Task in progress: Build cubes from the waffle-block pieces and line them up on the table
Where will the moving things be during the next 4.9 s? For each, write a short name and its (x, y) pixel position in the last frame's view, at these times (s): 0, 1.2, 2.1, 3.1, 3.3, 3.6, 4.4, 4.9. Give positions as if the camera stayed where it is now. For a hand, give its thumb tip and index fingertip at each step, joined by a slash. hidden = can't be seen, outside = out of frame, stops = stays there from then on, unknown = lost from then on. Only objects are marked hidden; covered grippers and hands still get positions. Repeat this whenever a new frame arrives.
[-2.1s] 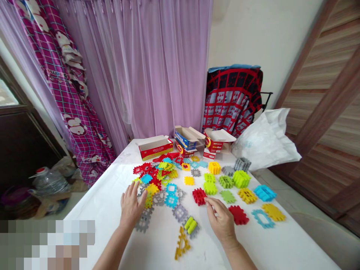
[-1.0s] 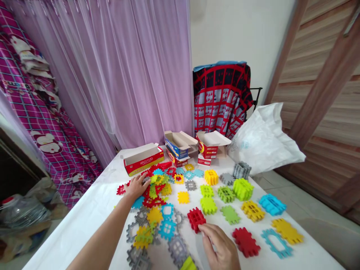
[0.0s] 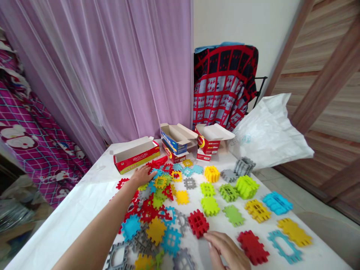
lavender-gray window waffle tile: (183, 262) (183, 262) (183, 262) outside outside (154, 269) outside outside
lime green ridged block piece: outside outside outside outside outside outside (132, 254) (132, 254)
yellow triangular waffle piece: outside outside outside (144, 263) (142, 266) (141, 260) (139, 247) (148, 248)
left hand: (156, 173)/(152, 169) (182, 177)/(178, 174) (157, 250)/(159, 223) (146, 269)/(141, 239) (131, 260)/(126, 237) (136, 267)/(131, 243) (114, 227)/(111, 211) (133, 244)/(128, 223)

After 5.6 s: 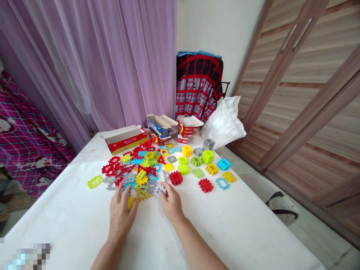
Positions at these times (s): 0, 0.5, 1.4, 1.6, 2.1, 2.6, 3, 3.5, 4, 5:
gray window waffle tile: (161, 187) (162, 195) (163, 197) (163, 196) (170, 201) (172, 201) (178, 201) (180, 202) (181, 202) (171, 155)
left hand: (134, 196)/(131, 186) (124, 194)/(123, 186) (128, 196)/(129, 187) stops
right hand: (162, 192)/(159, 182) (168, 203)/(168, 195) (175, 199)/(166, 191) (162, 201)/(165, 192) (176, 207)/(165, 198) (173, 207)/(170, 196) (179, 207)/(179, 193) (182, 208)/(181, 197) (182, 207)/(182, 197) (171, 160)/(173, 154)

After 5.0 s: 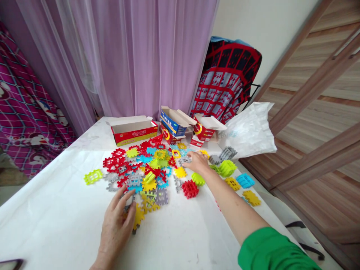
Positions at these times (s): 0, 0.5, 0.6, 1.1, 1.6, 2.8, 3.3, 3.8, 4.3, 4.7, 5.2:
lavender-gray window waffle tile: (162, 197) (162, 197) (162, 197) (162, 197) (162, 197) (162, 197) (162, 197) (160, 198) (161, 191) (149, 199) (144, 200)
left hand: (133, 203)/(135, 192) (134, 203)/(135, 192) (134, 203)/(136, 193) (133, 203)/(135, 193) (133, 202)/(135, 193) (132, 201)/(134, 191) (133, 202)/(136, 192) (132, 201)/(135, 192) (135, 204)/(137, 195) (142, 204)/(141, 213) (138, 202)/(137, 214)

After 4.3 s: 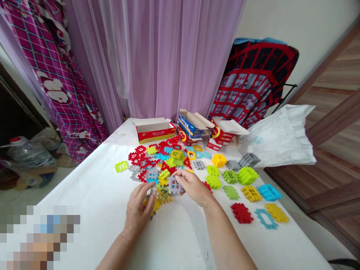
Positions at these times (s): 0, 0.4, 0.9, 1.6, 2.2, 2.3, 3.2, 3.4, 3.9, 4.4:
lavender-gray window waffle tile: (175, 185) (165, 190) (161, 190) (200, 162) stops
left hand: (153, 193)/(155, 186) (159, 193)/(158, 201) (156, 190)/(154, 201) (150, 191)/(156, 196) (150, 191)/(156, 196) (151, 191)/(156, 197) (152, 191)/(156, 196) (152, 190)/(157, 196) (151, 191)/(156, 195) (139, 185)/(144, 193)
right hand: (174, 178)/(171, 178) (168, 181)/(163, 181) (162, 197)/(157, 182) (206, 166)/(199, 158) (203, 168)/(196, 161) (204, 169)/(197, 161) (203, 169)/(198, 161) (203, 170)/(198, 162) (204, 166)/(199, 156) (199, 168)/(194, 167)

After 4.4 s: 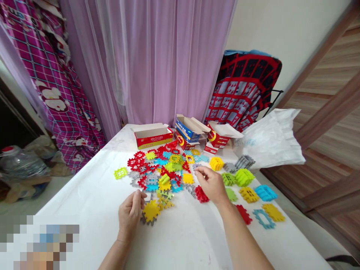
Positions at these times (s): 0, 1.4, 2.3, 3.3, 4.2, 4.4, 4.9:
light gray window waffle tile: (152, 179) (150, 180) (168, 201) (171, 206) (201, 166) stops
left hand: (140, 191)/(145, 199) (147, 186)/(149, 186) (165, 195)/(161, 200) (173, 195)/(169, 198) (132, 187)/(130, 180) stops
right hand: (198, 172)/(193, 171) (174, 204)/(167, 202) (177, 199)/(173, 195) (179, 211)/(172, 191) (206, 171)/(201, 161) (203, 171)/(198, 162) (201, 172)/(198, 163)

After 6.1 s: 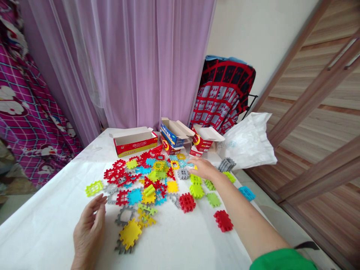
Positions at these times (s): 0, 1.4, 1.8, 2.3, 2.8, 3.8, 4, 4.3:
dark gray window waffle tile: (124, 246) hidden (136, 219) (150, 233) (148, 230) (163, 231) (162, 241) (163, 243)
yellow solid waffle tile: (130, 233) (136, 213) (147, 191) (139, 186) stops
left hand: (104, 204)/(103, 197) (132, 233)/(125, 212) (141, 207)/(138, 212) (142, 233)/(151, 230) (143, 241)/(145, 229) (150, 236)/(150, 221) (155, 236)/(156, 227) (154, 238)/(157, 233)
right hand: (190, 171)/(186, 165) (178, 231)/(171, 228) (178, 232)/(170, 229) (179, 237)/(171, 231) (179, 242)/(172, 238) (172, 233)/(169, 233) (170, 238)/(167, 234) (172, 236)/(168, 227)

